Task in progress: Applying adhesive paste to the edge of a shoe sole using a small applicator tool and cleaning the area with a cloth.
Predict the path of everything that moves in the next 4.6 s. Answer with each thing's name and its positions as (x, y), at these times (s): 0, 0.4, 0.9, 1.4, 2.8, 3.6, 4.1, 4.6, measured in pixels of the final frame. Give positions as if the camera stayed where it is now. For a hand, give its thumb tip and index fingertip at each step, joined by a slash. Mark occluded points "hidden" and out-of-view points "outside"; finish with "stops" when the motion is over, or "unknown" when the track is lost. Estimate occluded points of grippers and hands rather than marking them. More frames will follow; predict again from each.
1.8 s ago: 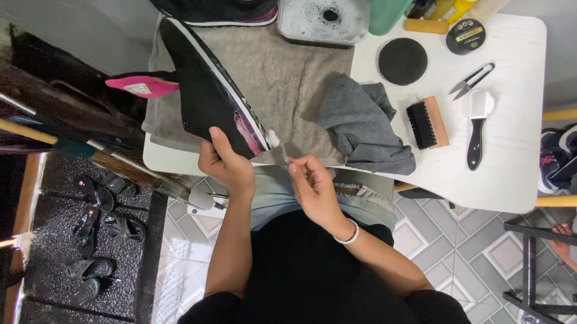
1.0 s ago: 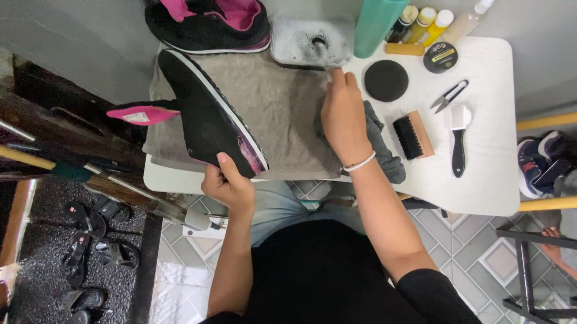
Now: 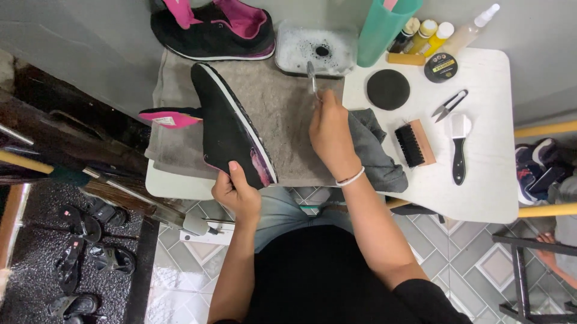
black and pink sneaker: (229, 126) (234, 130) (235, 126) (237, 126) (223, 125) (229, 123) (250, 128) (254, 126)
clear toothbrush: (316, 90) (304, 129) (279, 167) (288, 174) (293, 189) (290, 184) (302, 165) (304, 166)
left hand: (229, 166)/(245, 182) (216, 160)/(230, 183) (225, 161)/(239, 181) (224, 164)/(239, 180) (207, 165)/(228, 176) (215, 168)/(233, 172) (239, 161)/(248, 188) (240, 159)/(248, 185)
right hand: (322, 105)/(319, 98) (310, 139)/(305, 131) (290, 179)/(284, 178) (298, 186)/(292, 185) (301, 202)/(294, 202) (300, 195)/(294, 193) (313, 169)/(308, 173) (316, 170)/(315, 180)

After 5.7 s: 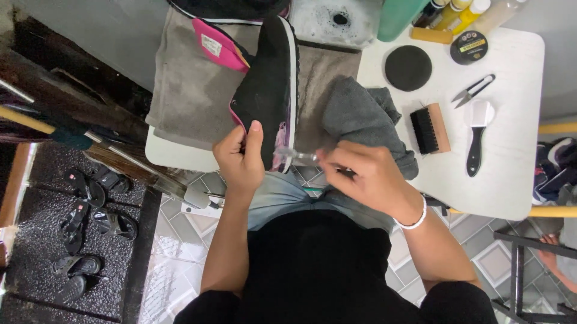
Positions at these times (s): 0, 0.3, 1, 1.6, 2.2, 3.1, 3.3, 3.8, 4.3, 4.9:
black and pink sneaker: (268, 95) (266, 96) (272, 96) (271, 98) (264, 100) (279, 109) (280, 110) (279, 116) stops
clear toothbrush: (313, 158) (310, 167) (319, 158) (320, 145) (316, 161) (331, 133) (335, 124) (331, 124) (329, 127) (338, 111)
left hand: (250, 124)/(260, 152) (253, 125)/(262, 151) (254, 131)/(261, 160) (255, 131)/(260, 160) (249, 125)/(257, 156) (259, 142)/(259, 172) stops
right hand: (322, 161)/(326, 171) (320, 169)/(326, 179) (333, 157)/(334, 170) (331, 149)/(332, 158) (326, 164)/(331, 175) (338, 137)/(341, 145) (346, 128)/(345, 139) (342, 127)/(340, 134) (342, 130)/(341, 137) (349, 116)/(349, 122)

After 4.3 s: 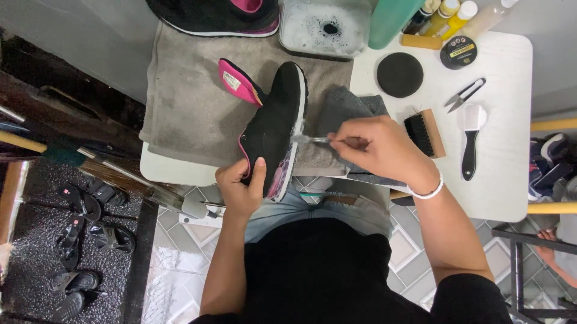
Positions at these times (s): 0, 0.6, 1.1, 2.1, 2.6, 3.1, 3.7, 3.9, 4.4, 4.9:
black and pink sneaker: (275, 129) (276, 130) (275, 130) (277, 129) (278, 131) (278, 131) (277, 131) (279, 131) (279, 130) (266, 115)
clear toothbrush: (325, 140) (333, 123) (328, 142) (314, 193) (322, 155) (315, 197) (304, 204) (316, 181) (309, 196) (320, 188)
left hand: (256, 157)/(256, 185) (256, 158)/(259, 184) (256, 158)/(259, 184) (256, 158)/(259, 183) (257, 159)/(259, 185) (258, 158)/(260, 186) (258, 158)/(261, 183) (261, 159)/(263, 185) (259, 160)/(264, 182) (250, 143)/(260, 174)
right hand: (337, 143)/(337, 149) (343, 129)/(344, 135) (342, 145)/(340, 153) (322, 200)/(324, 205) (329, 161)/(330, 165) (322, 198)/(326, 207) (312, 210)/(316, 215) (323, 187)/(324, 193) (314, 201)/(317, 207) (328, 196)/(327, 196)

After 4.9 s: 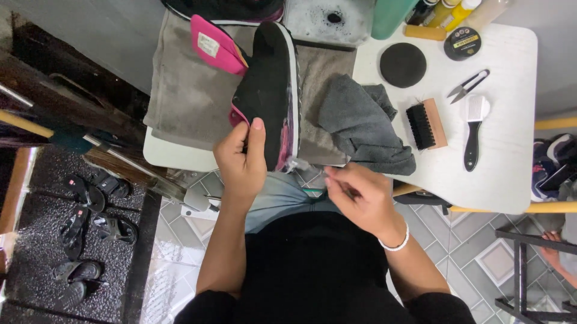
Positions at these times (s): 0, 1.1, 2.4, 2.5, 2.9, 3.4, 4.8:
black and pink sneaker: (268, 95) (266, 88) (282, 90) (284, 86) (283, 88) stops
clear toothbrush: (320, 170) (317, 176) (328, 143) (328, 144) (346, 122) (329, 124) (347, 115)
right hand: (328, 178)/(327, 178) (324, 180)/(322, 180) (336, 147)/(332, 149) (335, 151)/(332, 156) (358, 130)/(351, 131) (339, 134)/(330, 134) (357, 125)/(351, 119)

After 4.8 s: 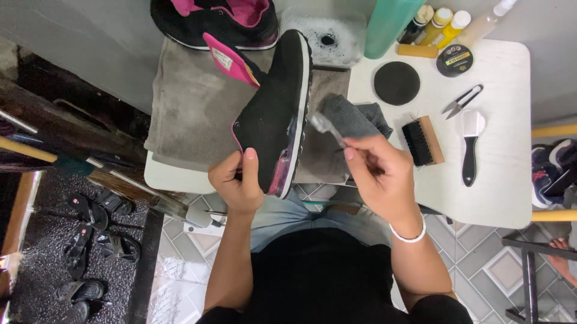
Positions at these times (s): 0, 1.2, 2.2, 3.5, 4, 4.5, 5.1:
black and pink sneaker: (275, 115) (267, 114) (269, 116) (259, 113) (253, 109) (243, 106) (240, 113)
clear toothbrush: (341, 140) (316, 133) (319, 140) (312, 167) (308, 179) (318, 167) (316, 79)
left hand: (246, 151)/(257, 172) (247, 162)/(260, 178) (244, 164)/(260, 180) (240, 156)/(256, 176) (232, 152)/(251, 170) (224, 150)/(244, 161) (225, 156)/(243, 168)
right hand: (351, 150)/(345, 144) (326, 148)/(317, 140) (326, 154)/(318, 148) (320, 179)/(312, 177) (317, 190)/(308, 186) (322, 178)/(316, 177) (327, 105)/(323, 90)

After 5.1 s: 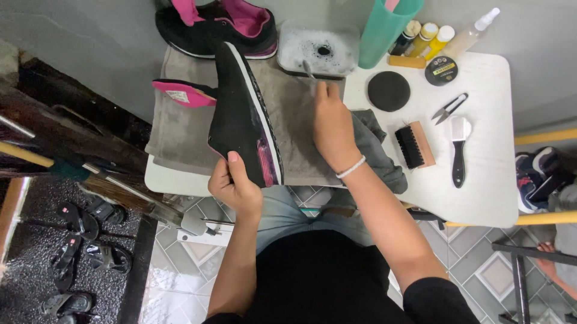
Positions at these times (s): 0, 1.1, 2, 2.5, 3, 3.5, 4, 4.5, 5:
black and pink sneaker: (243, 117) (253, 125) (251, 120) (241, 122) (239, 124) (252, 126) (231, 124) (235, 129) (251, 127)
clear toothbrush: (315, 86) (308, 140) (301, 169) (307, 186) (299, 193) (333, 135) (317, 121) (290, 90) (291, 98)
dark gray cloth: (370, 146) (370, 146) (370, 146) (370, 146) (370, 146) (370, 146) (370, 146) (370, 146) (346, 142)
left hand: (227, 158)/(244, 170) (237, 155)/(247, 183) (234, 155)/(250, 181) (230, 148)/(246, 172) (225, 150)/(243, 172) (236, 161)/(247, 184) (216, 164)/(230, 184) (219, 168)/(232, 190) (232, 165)/(243, 181)
right hand: (325, 110)/(321, 96) (314, 145)/(325, 155) (309, 174)/(316, 184) (316, 190)/(317, 193) (309, 193)/(318, 202) (340, 139)/(340, 142) (329, 128)/(322, 127) (290, 96)/(298, 84) (333, 133)/(335, 115)

